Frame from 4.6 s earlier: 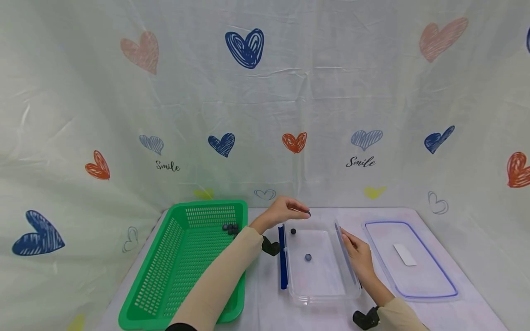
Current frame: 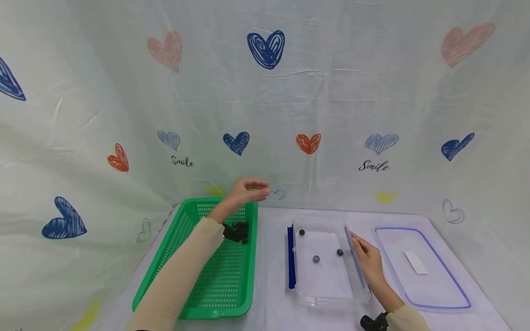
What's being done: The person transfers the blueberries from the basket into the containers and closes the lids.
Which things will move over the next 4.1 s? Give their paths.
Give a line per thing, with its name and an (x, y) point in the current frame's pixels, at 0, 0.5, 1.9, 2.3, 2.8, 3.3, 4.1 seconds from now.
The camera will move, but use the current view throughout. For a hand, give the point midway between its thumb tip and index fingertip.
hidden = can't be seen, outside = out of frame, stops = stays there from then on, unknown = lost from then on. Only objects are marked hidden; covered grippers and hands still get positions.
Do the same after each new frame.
left hand: (266, 190) (252, 196) (238, 236) (241, 239) (241, 242) stops

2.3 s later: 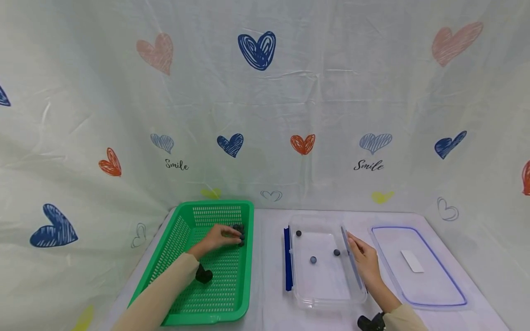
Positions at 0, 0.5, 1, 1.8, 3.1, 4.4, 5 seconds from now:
blueberry: (241, 244) (241, 244) (240, 243) (241, 243) (237, 235) (246, 221) (262, 215)
left hand: (237, 241) (237, 244) (237, 246) (237, 246) (232, 238) (240, 223) (258, 217)

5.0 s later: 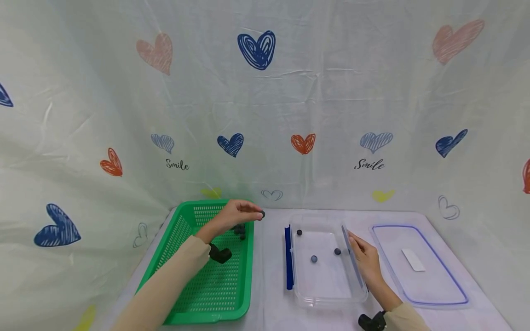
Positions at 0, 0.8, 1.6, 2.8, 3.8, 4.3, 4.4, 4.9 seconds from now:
blueberry: (263, 214) (285, 215) (300, 225) (307, 230) (314, 234) (316, 240) stops
left hand: (259, 217) (282, 218) (297, 225) (307, 230) (315, 233) (314, 230) (313, 228) (300, 213)

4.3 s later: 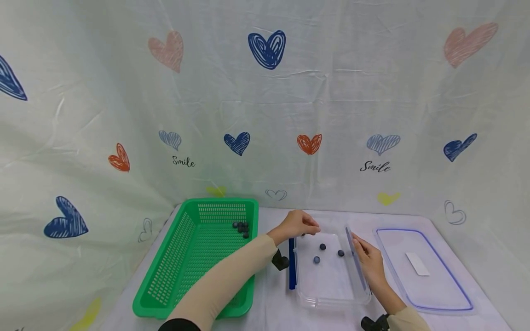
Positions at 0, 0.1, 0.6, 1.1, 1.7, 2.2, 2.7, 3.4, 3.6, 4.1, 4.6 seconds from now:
left hand: (319, 231) (318, 229) (305, 214) (285, 201) (260, 198) (244, 205) (233, 214) (230, 223) stops

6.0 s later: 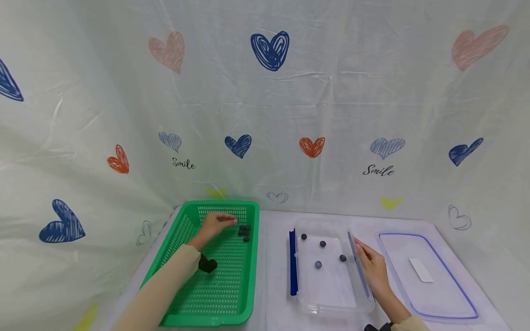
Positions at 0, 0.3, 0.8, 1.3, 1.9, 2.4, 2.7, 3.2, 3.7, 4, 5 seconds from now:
blueberry: (236, 219) (239, 215) (252, 206) (283, 209) (305, 215) (311, 219) (313, 224) (313, 229) (342, 269) stops
left hand: (232, 222) (234, 217) (249, 209) (280, 211) (302, 215) (307, 220) (308, 223) (308, 228) (306, 228) (301, 221) (265, 203)

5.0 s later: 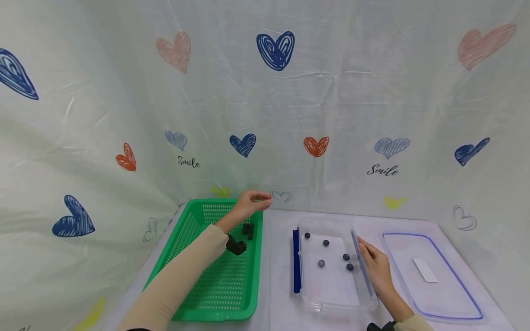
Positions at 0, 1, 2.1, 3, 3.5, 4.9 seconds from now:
blueberry: hidden (245, 230) (245, 230) (244, 230) (244, 230) (240, 208)
left hand: (269, 201) (245, 214) (242, 229) (241, 232) (241, 232) (236, 210)

